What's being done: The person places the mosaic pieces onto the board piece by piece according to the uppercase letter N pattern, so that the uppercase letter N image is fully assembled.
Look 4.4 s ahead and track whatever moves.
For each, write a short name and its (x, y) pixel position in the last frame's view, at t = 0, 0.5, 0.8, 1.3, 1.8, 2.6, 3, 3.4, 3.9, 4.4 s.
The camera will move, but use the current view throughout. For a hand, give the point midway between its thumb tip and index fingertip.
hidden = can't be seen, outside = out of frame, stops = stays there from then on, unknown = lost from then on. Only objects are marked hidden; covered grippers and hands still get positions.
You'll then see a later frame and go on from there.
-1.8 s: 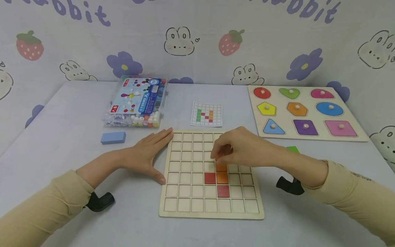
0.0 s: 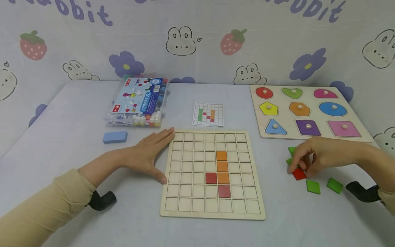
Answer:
red square mosaic tile: (299, 174) (299, 174) (299, 174) (297, 174) (294, 174) (242, 170) (218, 166) (204, 159) (197, 160) (199, 166)
right hand: (291, 171) (291, 171) (291, 171) (290, 172) (286, 172) (241, 167) (217, 163) (206, 154) (199, 154) (202, 159)

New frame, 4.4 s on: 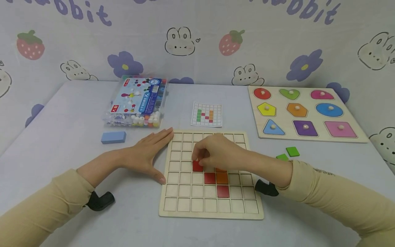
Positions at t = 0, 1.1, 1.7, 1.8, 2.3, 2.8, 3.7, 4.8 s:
green square mosaic tile: (293, 152) (293, 152) (293, 152) (293, 152) (293, 152) (293, 152) (293, 151) (232, 146)
right hand: (200, 159) (218, 143) (256, 131) (262, 132) (282, 141) (286, 148) (286, 149) (231, 143)

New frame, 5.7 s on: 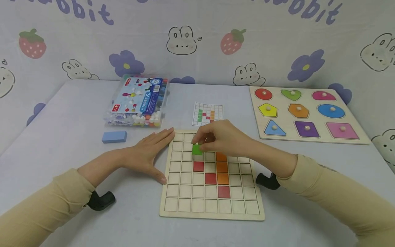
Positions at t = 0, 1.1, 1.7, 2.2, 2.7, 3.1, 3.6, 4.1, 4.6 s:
green square mosaic tile: (197, 149) (187, 156) stops
right hand: (199, 145) (193, 150) (194, 141) (221, 135) (256, 135) (275, 145) (281, 153) (282, 157) (282, 158)

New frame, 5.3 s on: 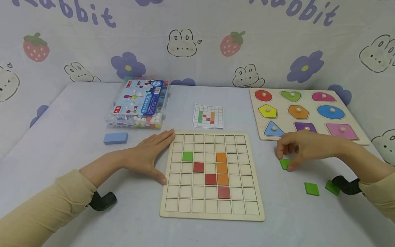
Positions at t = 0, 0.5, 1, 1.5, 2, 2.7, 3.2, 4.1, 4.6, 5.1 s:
green square mosaic tile: (285, 163) (274, 160) (231, 157) (208, 157) (191, 159) (187, 163) (187, 167) stops
right hand: (279, 161) (270, 157) (230, 152) (208, 151) (193, 154) (191, 156) (191, 159) (212, 146) (261, 144) (286, 160)

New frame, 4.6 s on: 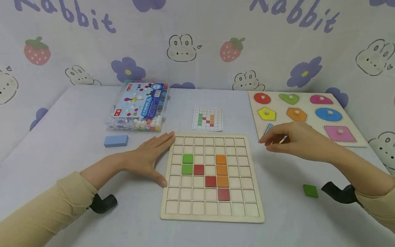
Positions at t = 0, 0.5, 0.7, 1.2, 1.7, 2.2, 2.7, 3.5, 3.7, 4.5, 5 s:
green square mosaic tile: (310, 191) (310, 191) (310, 191) (310, 191) (312, 191) (308, 185) (283, 173) (231, 165) (218, 166) (189, 169) (187, 178)
right hand: (260, 145) (285, 162) (292, 167) (303, 184) (302, 188) (300, 181) (278, 170) (228, 162) (216, 163) (192, 165) (189, 171)

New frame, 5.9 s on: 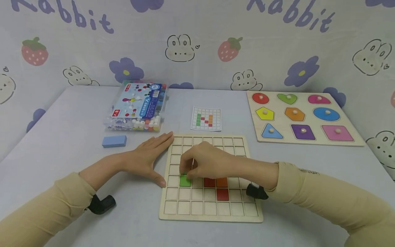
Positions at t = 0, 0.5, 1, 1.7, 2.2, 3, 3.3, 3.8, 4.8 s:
green square mosaic tile: (329, 188) (329, 188) (329, 188) (329, 188) (329, 188) (290, 164) (259, 157) (211, 167) (185, 190)
right hand: (190, 172) (218, 158) (273, 153) (308, 177) (315, 181) (283, 163) (255, 158) (212, 163) (188, 182)

